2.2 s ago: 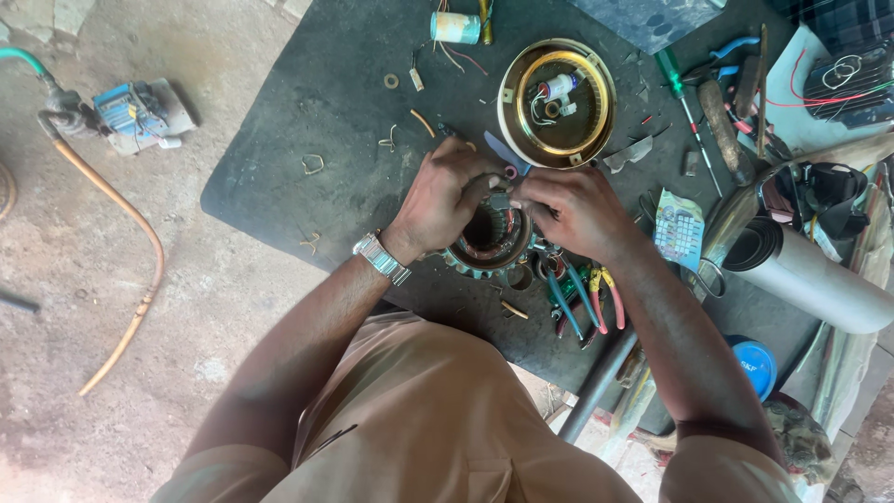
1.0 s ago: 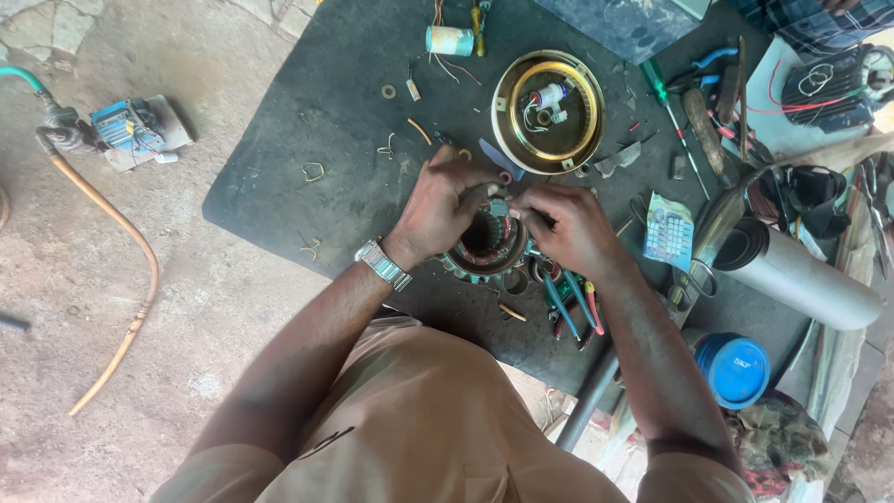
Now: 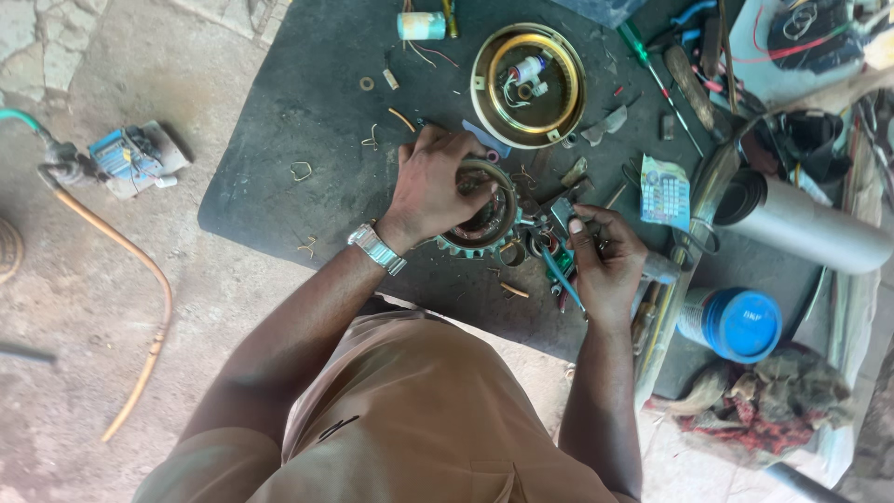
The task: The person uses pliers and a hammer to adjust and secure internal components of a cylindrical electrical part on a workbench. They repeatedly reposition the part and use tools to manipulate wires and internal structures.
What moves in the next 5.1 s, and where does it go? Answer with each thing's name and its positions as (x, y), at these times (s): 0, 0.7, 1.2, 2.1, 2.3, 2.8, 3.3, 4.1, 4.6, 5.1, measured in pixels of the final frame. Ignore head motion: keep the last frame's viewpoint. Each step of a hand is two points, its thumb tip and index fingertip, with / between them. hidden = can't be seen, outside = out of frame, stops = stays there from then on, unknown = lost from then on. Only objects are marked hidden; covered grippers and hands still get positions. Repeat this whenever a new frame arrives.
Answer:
cylindrical finned motor stator: (475, 210) (495, 212) (501, 209) (508, 202) (511, 203) (504, 203) (503, 207) stops
pliers with red and yellow handles: (599, 254) (599, 254) (599, 254) (599, 254) (599, 254) (601, 244) (620, 243) (587, 246) (598, 210) (579, 223)
flat metal blade: (564, 217) (577, 254) (549, 269) (533, 272) (531, 267) (551, 279) stops
left hand: (491, 191)/(483, 159) (489, 195)/(490, 177) (501, 199)/(501, 194) (507, 189)/(506, 189) (506, 190)/(508, 188) (500, 188)/(504, 188) (497, 199)/(501, 192) stops
right hand: (572, 226)/(577, 210) (581, 272)/(588, 247) (557, 287)/(562, 263) (542, 281)/(545, 265) (544, 279)/(549, 263) (601, 250)/(626, 227) (611, 246)/(630, 222) (578, 269)/(581, 236) (628, 221)/(594, 178) (609, 229)/(608, 215)

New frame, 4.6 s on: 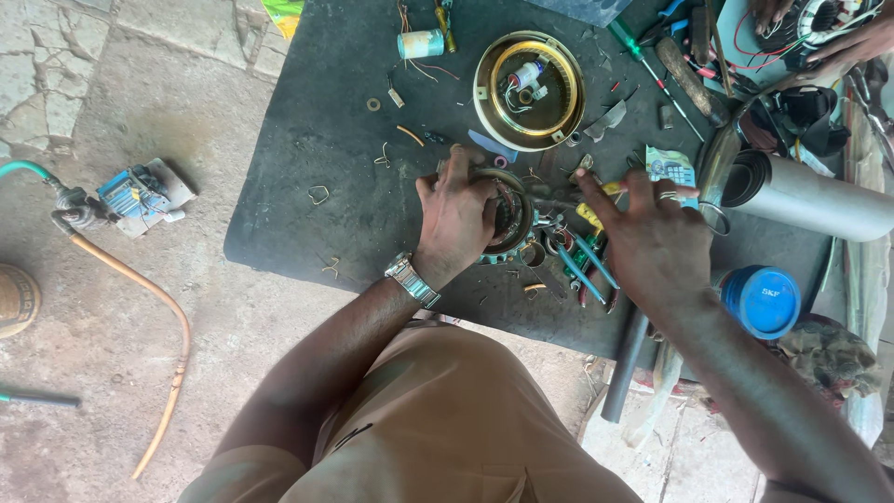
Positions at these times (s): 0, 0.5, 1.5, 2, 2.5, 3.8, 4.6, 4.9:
pliers with red and yellow handles: (592, 207) (576, 221) (581, 242) (569, 211) (567, 228) (562, 236) (570, 230) (576, 227)
right hand: (623, 215)/(585, 178) (605, 224)/(603, 211) (582, 252)/(595, 272) (565, 217)/(596, 238) (570, 252)/(586, 241) (567, 240)/(565, 243) (567, 232)/(569, 246) (575, 228)/(581, 238)

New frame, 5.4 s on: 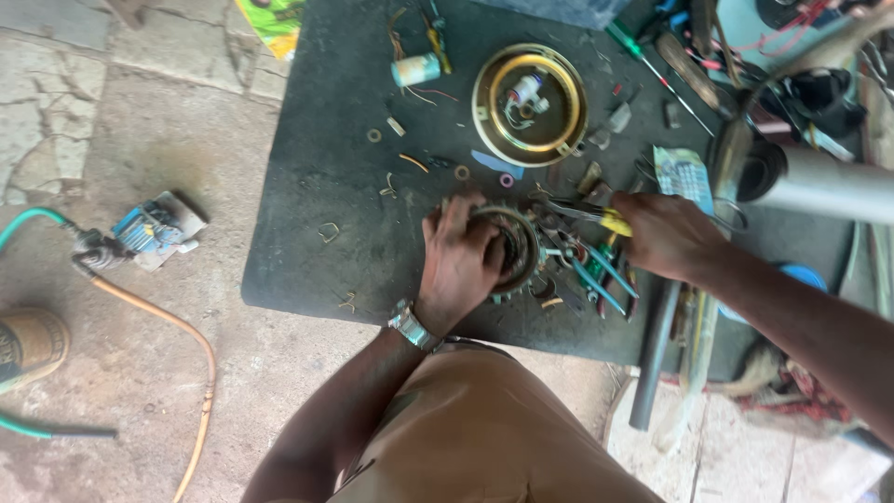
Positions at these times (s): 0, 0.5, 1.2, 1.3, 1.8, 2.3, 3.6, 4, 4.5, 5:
pliers with red and yellow handles: (608, 219) (596, 238) (583, 224) (579, 224) (568, 231) (581, 237) (548, 293) (541, 281) (535, 284) (529, 297)
left hand: (496, 241)/(494, 237) (501, 239)/(500, 236) (502, 235)/(498, 227) (502, 237)/(497, 228) (499, 237)/(497, 225) (499, 235)/(496, 225) (494, 225)/(512, 209) (485, 216)/(506, 197) (485, 219)/(501, 195) (484, 216)/(509, 192)
right hand: (631, 249)/(617, 217) (597, 252)/(583, 211) (620, 225)/(584, 180) (618, 228)/(586, 178) (639, 246)/(612, 194) (605, 255)/(604, 249) (558, 300)/(546, 297) (541, 290)/(535, 300) (533, 285)/(531, 296) (523, 323)/(545, 328)

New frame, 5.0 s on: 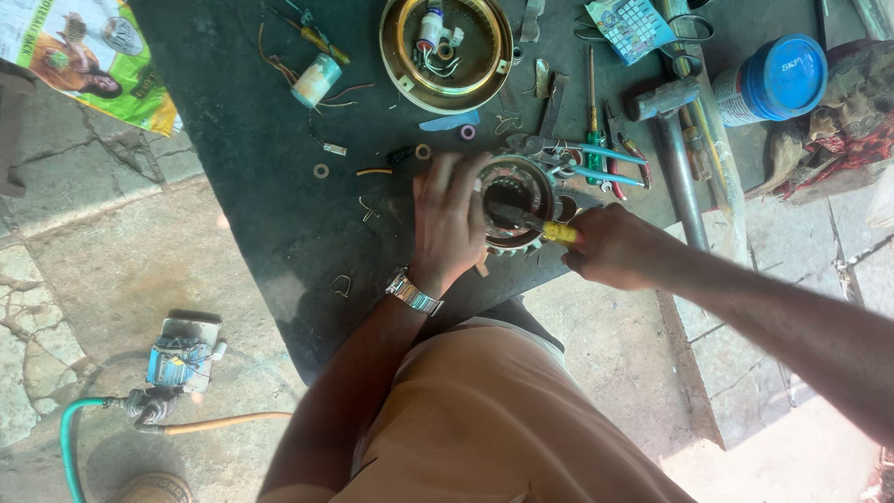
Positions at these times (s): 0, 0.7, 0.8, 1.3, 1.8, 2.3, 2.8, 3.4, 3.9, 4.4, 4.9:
cylindrical finned motor stator: (513, 204) (515, 196) (514, 195) (512, 201) (513, 199) (497, 209) (510, 214) (516, 216) (511, 208) (488, 213) (481, 213)
pliers with red and yellow handles: (553, 229) (556, 222) (553, 223) (562, 211) (568, 204) (550, 186) (578, 197) (648, 166) (635, 197) (650, 212) (660, 213)
left hand: (475, 186)/(486, 150) (475, 183)/(484, 147) (475, 184)/(484, 148) (476, 186)/(484, 153) (472, 192)/(480, 154) (495, 146)/(491, 151) (496, 162)/(503, 157) (496, 198)/(522, 156) (502, 192)/(515, 145) (495, 174)/(490, 149) (483, 170)/(491, 163)
right hand: (562, 257)/(583, 248) (543, 222)/(554, 253) (544, 220)/(555, 249) (564, 251)/(582, 245) (597, 225)/(589, 210) (591, 218)/(588, 220) (578, 193)/(552, 175) (595, 204)/(582, 197) (581, 223)/(564, 205) (585, 234)/(574, 216) (591, 235)/(579, 217)

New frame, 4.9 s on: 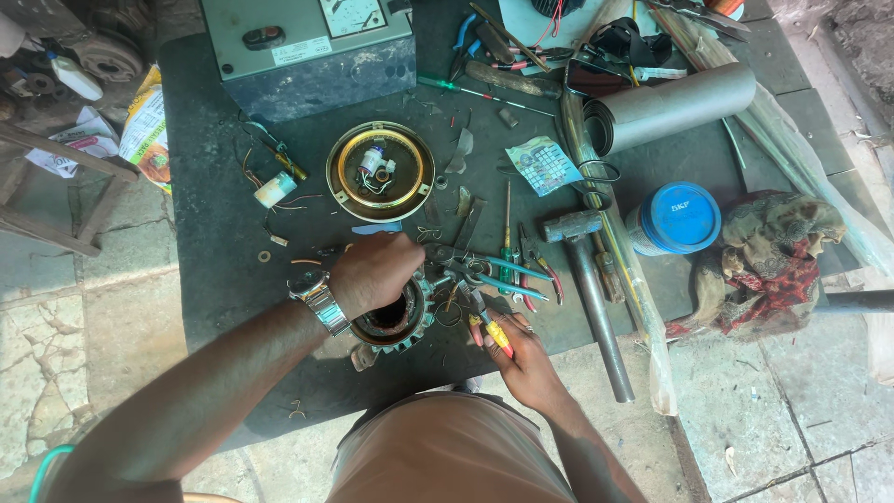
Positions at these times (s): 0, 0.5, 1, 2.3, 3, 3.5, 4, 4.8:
pliers with red and yellow handles: (487, 327) (503, 318) (535, 304) (496, 269) stops
small green-handled screwdriver: (507, 240) (507, 240) (507, 240) (504, 198) (425, 278) (420, 264) (421, 285) (449, 281)
left hand: (396, 274)/(403, 269) (382, 274)/(405, 259) (392, 296)/(396, 279) (376, 283)/(367, 266) (365, 293)/(371, 263) (366, 293)/(370, 261) (364, 279)/(366, 268) (369, 275)/(364, 270)
right hand: (487, 342)/(478, 324) (498, 332)/(492, 317) (515, 321)/(510, 315) (502, 214)/(501, 193) (480, 290)/(438, 275) (466, 260)/(434, 260) (471, 307)/(421, 276) (474, 297)/(442, 272)

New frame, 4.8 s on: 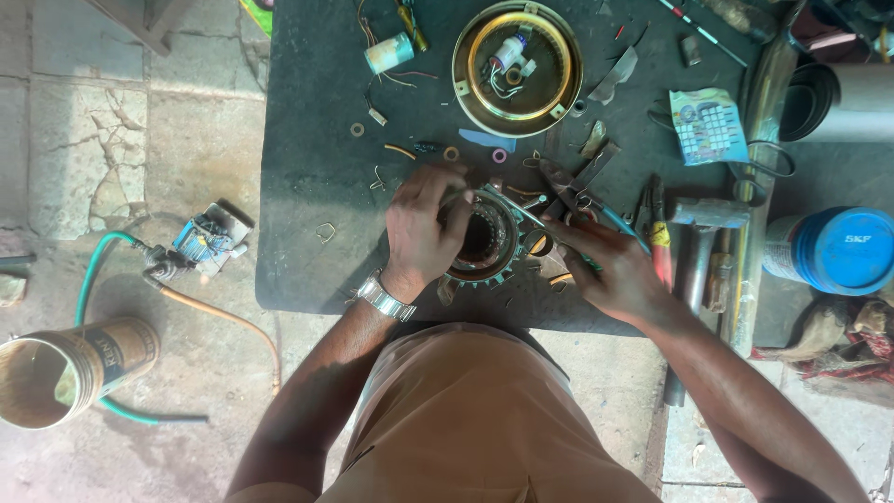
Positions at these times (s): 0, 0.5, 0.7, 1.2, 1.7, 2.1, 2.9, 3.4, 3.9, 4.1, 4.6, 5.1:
pliers with red and yellow handles: (659, 238) (659, 238) (659, 238) (659, 238) (659, 238) (659, 238) (702, 245) (720, 244) (798, 273) (699, 273) (473, 269) (322, 226)
small green-handled screwdriver: (548, 228) (578, 237) (581, 243) (644, 210) (644, 191) (631, 177) stops
left hand: (462, 192)/(459, 185) (471, 202)/(464, 198) (460, 203)/(464, 194) (431, 178)/(433, 170) (423, 185)/(407, 162) (467, 208)/(459, 201) (467, 220)/(470, 196) (466, 216)/(467, 193) (467, 215)/(463, 185) (471, 219)/(468, 177) (472, 228)/(472, 182) (465, 221)/(463, 179)
right hand: (564, 252)/(543, 215) (589, 261)/(577, 224) (590, 269)/(583, 230) (642, 241)/(650, 208) (652, 232)/(651, 194) (625, 236)/(625, 210) (633, 246)/(658, 226) (675, 242)/(682, 233) (689, 252)/(701, 224) (640, 253)/(632, 223) (579, 260)/(562, 213) (531, 261)/(556, 221)

